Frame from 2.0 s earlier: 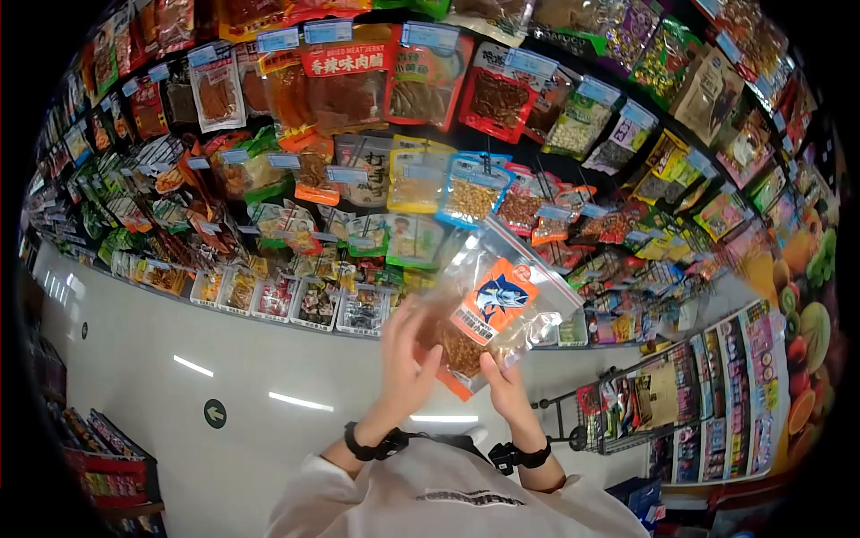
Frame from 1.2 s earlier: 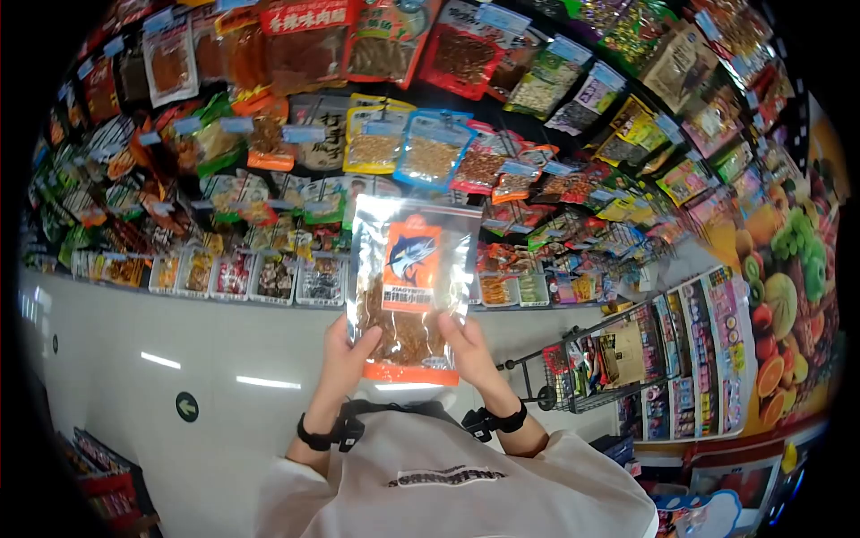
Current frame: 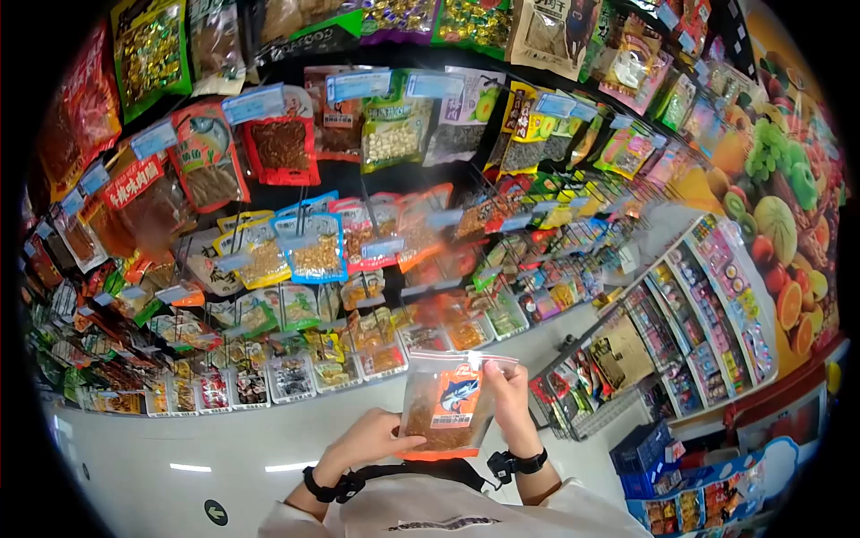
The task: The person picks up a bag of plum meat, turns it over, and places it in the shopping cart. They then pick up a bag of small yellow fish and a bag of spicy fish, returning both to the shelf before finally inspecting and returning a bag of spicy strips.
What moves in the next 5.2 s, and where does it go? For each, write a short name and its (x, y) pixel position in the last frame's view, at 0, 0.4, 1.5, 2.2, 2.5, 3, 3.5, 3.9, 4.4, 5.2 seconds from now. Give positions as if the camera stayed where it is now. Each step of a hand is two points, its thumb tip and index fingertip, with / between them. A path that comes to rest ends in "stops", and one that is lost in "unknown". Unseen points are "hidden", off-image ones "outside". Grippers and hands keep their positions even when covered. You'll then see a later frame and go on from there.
clear and orange fish snack bag: (450, 403) (477, 308) (359, 163) (359, 150) (356, 150) (348, 146) (341, 111) (343, 126) stops
left hand: (416, 441)/(410, 427) (418, 286)/(421, 264) (341, 112)/(327, 101) (346, 97)/(337, 81) (342, 104)/(333, 64) (352, 121)/(341, 83) (360, 155)/(355, 124) (388, 223)/(389, 196) (394, 272)/(388, 238) (513, 475)/(514, 468)
right hand: (488, 363)/(480, 364) (503, 262)/(492, 260) (375, 110)/(369, 114) (380, 98)/(376, 92) (371, 96)/(370, 88) (358, 106)/(360, 72) (363, 140)/(363, 103) (395, 216)/(384, 184) (402, 282)/(394, 245) (534, 468)/(536, 452)

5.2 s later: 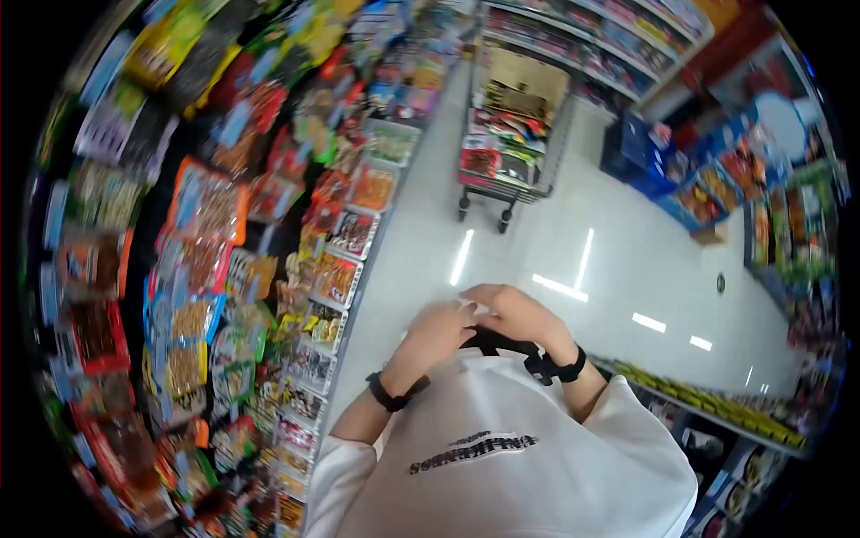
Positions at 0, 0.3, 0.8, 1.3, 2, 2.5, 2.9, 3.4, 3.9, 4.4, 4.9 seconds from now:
red and white spicy fish bag: (480, 159) (480, 159) (480, 159) (480, 159) (480, 159) (482, 160) (498, 138) (522, 103) (537, 132) (511, 207) (439, 360)
left hand: (472, 331)/(470, 319) (539, 282)/(541, 271) (519, 224)/(520, 224) (511, 164)/(509, 162) (495, 175)/(492, 175) (488, 156)/(482, 150) (489, 142)/(478, 146) (511, 113)/(511, 113) (528, 148)/(516, 147) (514, 230)/(497, 219) (453, 390)/(431, 375)
right hand: (480, 315)/(468, 295) (629, 263)/(627, 251) (635, 214)/(629, 205) (601, 139)/(598, 138) (501, 156)/(501, 156) (496, 162)/(497, 163) (515, 140)/(514, 142) (541, 114)/(537, 113) (551, 140)/(545, 138) (525, 198)/(516, 193) (458, 331)/(443, 326)

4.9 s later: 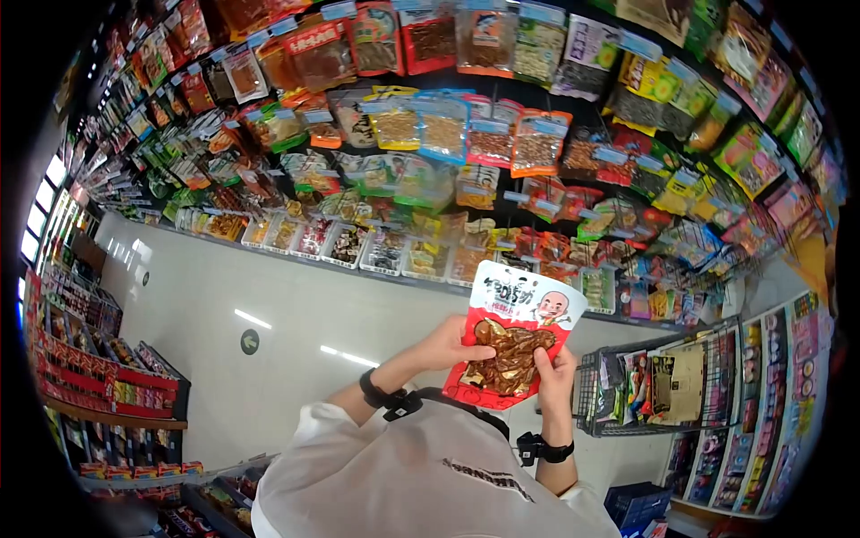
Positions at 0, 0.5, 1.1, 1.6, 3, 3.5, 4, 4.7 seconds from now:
red and white spicy fish bag: (513, 339) (392, 306) (406, 228) (422, 162) (421, 48) stops
left hand: (494, 353)/(504, 334) (367, 303)/(375, 302) (382, 194)/(391, 203) (404, 133)/(412, 136) (414, 13)/(410, 7) stops
right hand: (537, 349)/(534, 339) (414, 306)/(417, 299) (442, 195)/(436, 198) (455, 139)/(450, 142) (431, 16)/(430, 15) stops

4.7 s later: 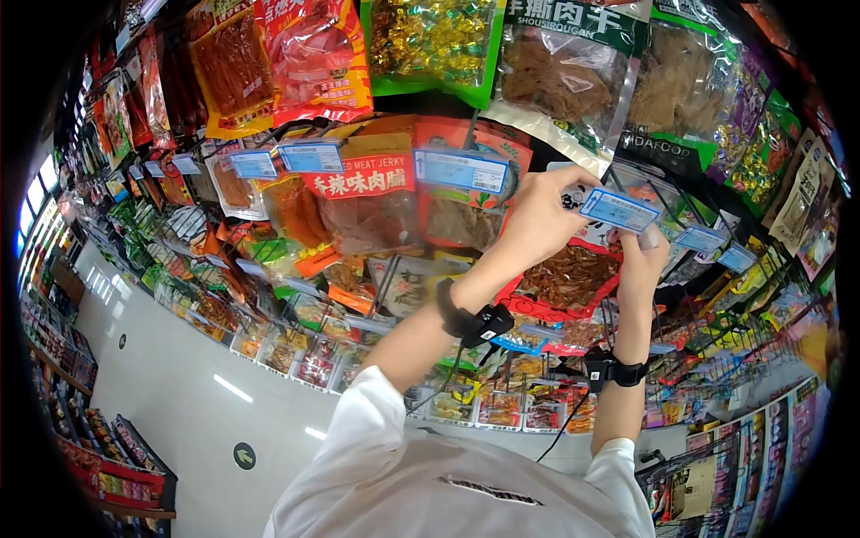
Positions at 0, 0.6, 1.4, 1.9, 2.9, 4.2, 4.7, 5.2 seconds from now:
red and white spicy fish bag: (571, 262) (568, 239) (562, 220) stops
left hand: (589, 209)/(591, 189) (570, 202)/(567, 172) (550, 219)/(530, 168) (476, 362)/(473, 350) (424, 504)/(433, 496) unknown
right hand: (623, 219)/(617, 218) (613, 219)/(630, 182) (591, 222)/(637, 193) (599, 326)/(608, 311) (494, 529)/(495, 524) outside outside outside

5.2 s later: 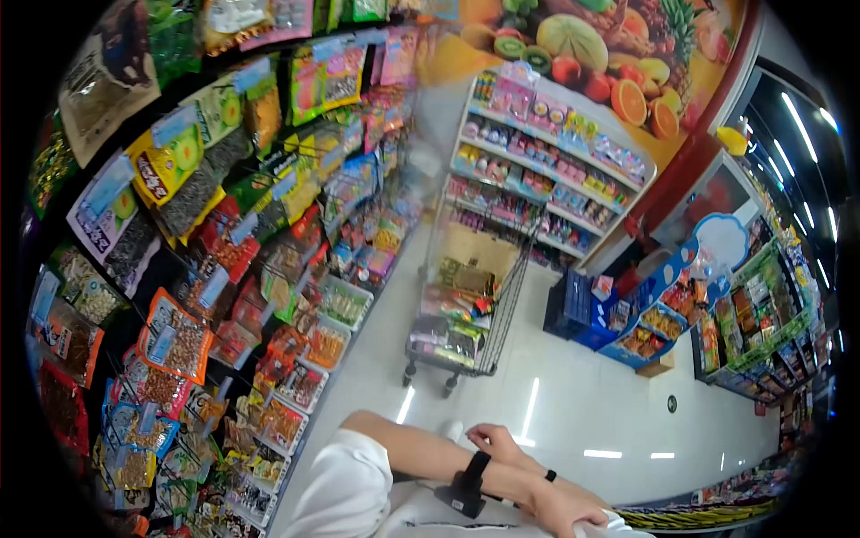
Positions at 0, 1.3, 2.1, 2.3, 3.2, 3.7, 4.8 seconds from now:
black and gold spicy strips bag: (466, 277) (466, 277) (466, 277) (466, 277) (468, 285) (463, 302) (467, 357)
pale green plum meat bag: (461, 344) (461, 344) (460, 338) (459, 341) (462, 316) hidden hidden
left hand: outside/(605, 530) (463, 325)/(461, 328) (446, 345)/(439, 345) (443, 342)/(438, 341) (457, 310)/(458, 317) (460, 307)/(458, 311) (467, 381)/(455, 380)
right hand: (471, 438)/(469, 434) (517, 332)/(512, 333) (488, 320)/(484, 321) (483, 317)/(481, 316) (487, 302)/(487, 304) (476, 328)/(478, 330) (497, 356)/(499, 354)

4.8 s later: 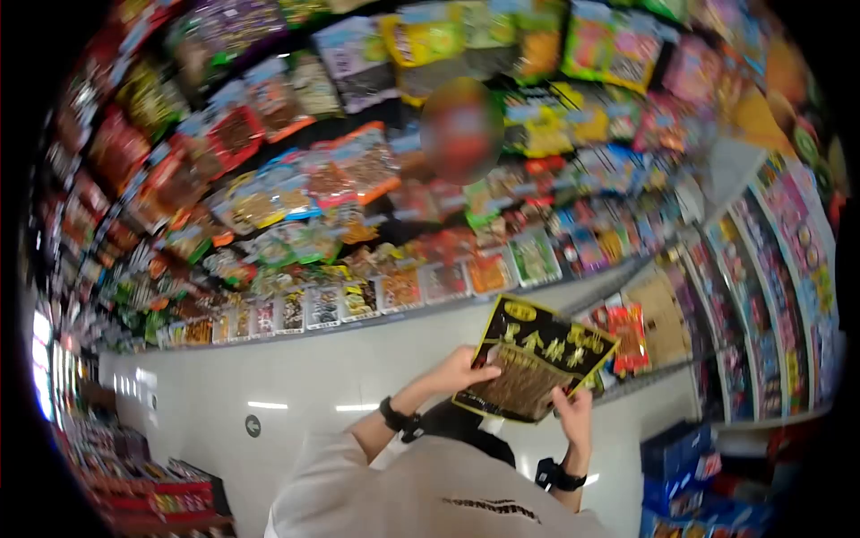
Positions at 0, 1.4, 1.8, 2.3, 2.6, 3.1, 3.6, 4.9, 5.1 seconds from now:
black and gold spicy strips bag: (533, 363) (170, 357) (144, 337) (132, 310) (125, 284) (118, 259) (123, 243) (131, 233) (134, 226)
left hand: (501, 371)/(498, 363) (172, 370)/(174, 370) (146, 349)/(146, 350) (126, 321)/(127, 318) (119, 298)/(120, 292) (107, 259)/(100, 252) (109, 237)/(103, 235) (113, 228)/(106, 219) (117, 225)/(111, 216)
right hand: (551, 390)/(555, 392) (174, 349)/(178, 346) (151, 328)/(155, 327) (122, 285)/(124, 284) (109, 266)/(111, 264) (112, 246)/(115, 244) (110, 233)/(113, 230) (115, 217)/(118, 213) (116, 212)/(118, 203)

